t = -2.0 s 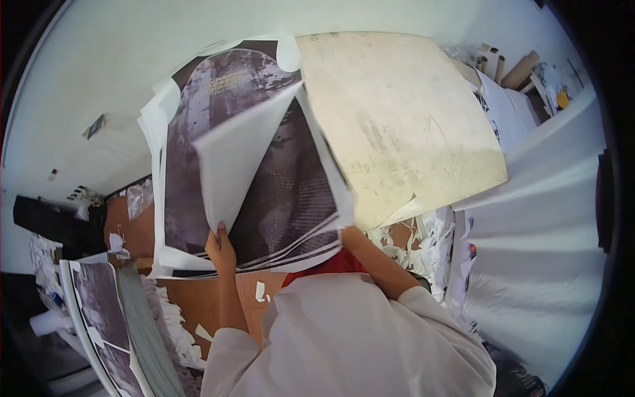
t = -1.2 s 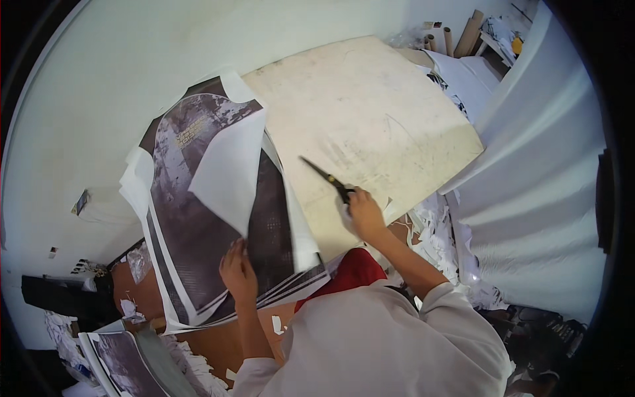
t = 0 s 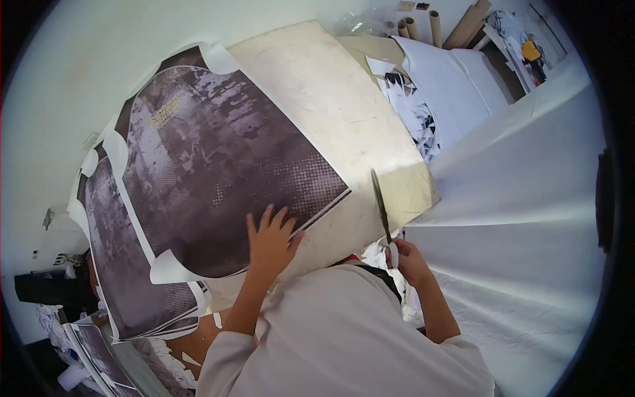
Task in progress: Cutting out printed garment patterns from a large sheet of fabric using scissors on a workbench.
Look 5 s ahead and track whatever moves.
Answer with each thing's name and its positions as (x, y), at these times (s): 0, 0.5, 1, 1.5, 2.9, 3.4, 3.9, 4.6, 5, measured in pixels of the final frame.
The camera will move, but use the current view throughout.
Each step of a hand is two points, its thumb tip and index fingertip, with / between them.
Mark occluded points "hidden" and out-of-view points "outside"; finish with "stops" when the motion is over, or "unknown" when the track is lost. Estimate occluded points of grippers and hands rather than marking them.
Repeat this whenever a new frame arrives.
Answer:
dark printed shirt panel sheet: (220, 164) (222, 170) (220, 180) stops
large black scissors: (385, 223) (377, 240) (386, 243) (385, 235) (381, 226) (383, 226) (375, 211) (355, 186) (339, 166)
left hand: (299, 237)/(289, 219) (339, 221)/(342, 201) (343, 224)/(344, 205) (342, 223)/(343, 203) (343, 221)/(343, 201) (344, 221)/(345, 202) (346, 222)/(346, 203) (347, 225)/(347, 207) (346, 230)/(347, 210)
right hand: (386, 253)/(383, 247) (381, 273)/(384, 270) (398, 268)/(397, 271) (395, 265)/(399, 266) (387, 253)/(392, 253) (387, 253)/(395, 251) (382, 237)/(389, 238) (361, 208)/(370, 212) (346, 188)/(357, 193)

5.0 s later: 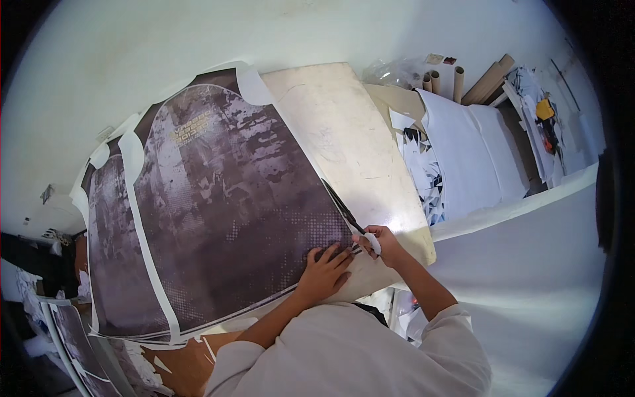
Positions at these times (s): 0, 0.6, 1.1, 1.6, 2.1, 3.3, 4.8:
dark printed shirt panel sheet: (230, 205) (230, 205) (230, 205) (230, 205) (230, 205) (217, 200) (216, 212)
large black scissors: (349, 215) (329, 190) (313, 165) (301, 140) (305, 141) (342, 259) (342, 236)
left hand: (347, 275)/(351, 258) (348, 283)/(352, 264) (349, 287)/(354, 269) (351, 287)/(355, 270) (356, 311)/(360, 295) (274, 285)/(271, 267) (304, 248)/(306, 237)
right hand: (353, 237)/(362, 243) (330, 207)/(337, 214) (312, 178)/(323, 187) (297, 147)/(307, 155) (300, 150)/(310, 159) (343, 281)/(348, 288) (343, 256)/(355, 257)

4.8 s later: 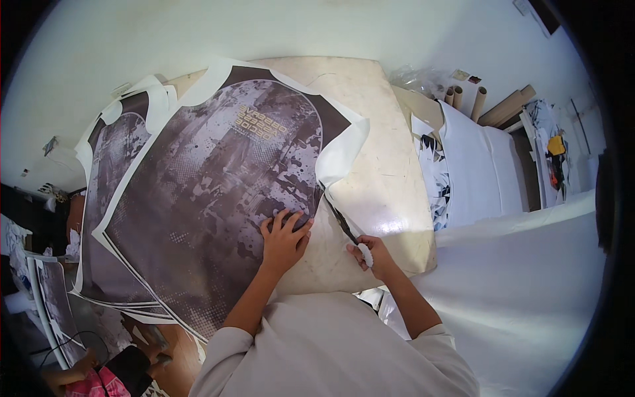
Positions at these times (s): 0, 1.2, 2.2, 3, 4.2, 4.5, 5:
dark printed shirt panel sheet: (220, 189) (216, 187) (212, 179) (212, 182) (232, 164) (211, 166) (208, 171)
large black scissors: (346, 227) (324, 220) (301, 188) (303, 167) (380, 219) (359, 279) (345, 262)
left hand: (306, 234)/(310, 223) (300, 238)/(304, 225) (281, 232)/(277, 218) (276, 233)/(274, 224) (255, 248)/(255, 243) (209, 250)/(208, 246) (317, 229)/(319, 215)
right hand: (345, 248)/(356, 250) (318, 231)/(325, 247) (287, 191)/(281, 209) (290, 160)/(281, 175) (372, 228)/(364, 246) (350, 297)/(346, 307) (338, 283)/(343, 296)

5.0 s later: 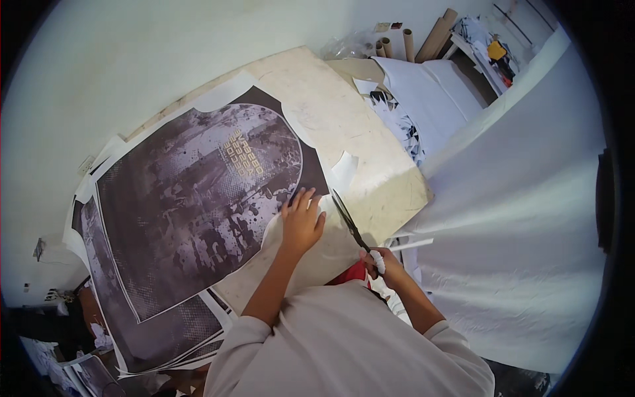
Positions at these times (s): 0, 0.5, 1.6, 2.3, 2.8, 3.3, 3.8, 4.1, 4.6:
dark printed shirt panel sheet: (198, 198) (201, 196) (202, 218) (200, 217) (196, 217) (196, 217) (196, 217) (199, 209) (271, 147)
large black scissors: (355, 232) (343, 217) (355, 228) (335, 182) (335, 175) (320, 144) (307, 122) (344, 157) (390, 234)
left hand: (319, 213)/(316, 199) (324, 211)/(322, 195) (321, 263)/(319, 254) (325, 210)/(322, 193) (327, 211)/(325, 194) (328, 212)/(327, 195) (328, 220)/(327, 203) (329, 221)/(330, 203) (309, 250)/(318, 242)
right hand: (357, 252)/(364, 262) (341, 234)/(350, 247) (354, 245)/(361, 258) (332, 193)/(343, 205) (332, 187)/(342, 198) (318, 156)/(332, 167) (301, 130)/(315, 139) (343, 174)/(351, 184) (379, 261)/(384, 264)

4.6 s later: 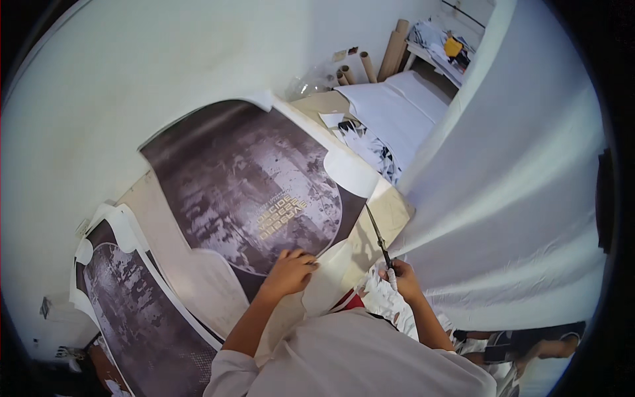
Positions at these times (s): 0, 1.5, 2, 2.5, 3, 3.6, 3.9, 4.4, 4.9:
dark printed shirt panel sheet: (253, 189) (260, 141) (256, 158) (256, 158) (275, 179) (262, 177) stops
large black scissors: (382, 243) (363, 221) (369, 191) (363, 190) (377, 223) (366, 296) (351, 289) (339, 275) (336, 260)
curved white neckline offcut: (327, 278) (327, 278) (321, 248) (324, 372) hidden hidden hidden hidden hidden
left hand: (307, 276)/(315, 267) (233, 144)/(220, 138) (344, 225)/(319, 207) outside (279, 282)/(272, 272) (324, 275)/(323, 261) (321, 277)/(321, 262) (323, 273)/(324, 259) (318, 279)/(322, 263)
right hand: (377, 271)/(383, 273) (363, 259)/(378, 249) (376, 222)/(382, 214) (371, 221)/(380, 212) (384, 257)/(389, 244) (373, 322)/(375, 322) (353, 311)/(357, 318) (333, 301)/(340, 311) (328, 280)/(332, 295)

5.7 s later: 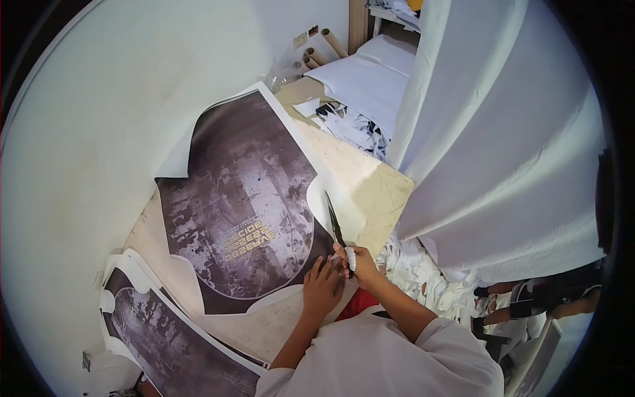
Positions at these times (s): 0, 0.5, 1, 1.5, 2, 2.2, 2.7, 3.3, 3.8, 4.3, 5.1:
dark printed shirt panel sheet: (243, 203) (242, 200) (245, 198) (239, 204) (238, 201) (236, 200) (236, 200) (236, 200) (236, 200) (236, 200) (231, 224)
large black scissors: (337, 231) (334, 203) (334, 184) (332, 188) (331, 197) (329, 197) (322, 180) (305, 155) (290, 132) (276, 104) (323, 111)
left hand: (340, 281)/(339, 265) (343, 273)/(340, 257) (338, 255)/(333, 246) (344, 225)/(330, 204) (343, 233)/(328, 207) (343, 237)/(327, 207) (345, 229)/(329, 210) (347, 230)/(333, 211) (347, 233)/(339, 215) (349, 238)/(341, 221) (309, 304)/(303, 296)
right hand: (335, 244)/(341, 260) (329, 210)/(338, 224) (333, 194)/(342, 206) (332, 199)/(342, 211) (333, 217)/(344, 227) (330, 217)/(341, 228) (324, 196)/(333, 206) (303, 168)/(314, 180) (284, 139)/(297, 151) (267, 107)/(279, 115) (322, 124)/(335, 132)

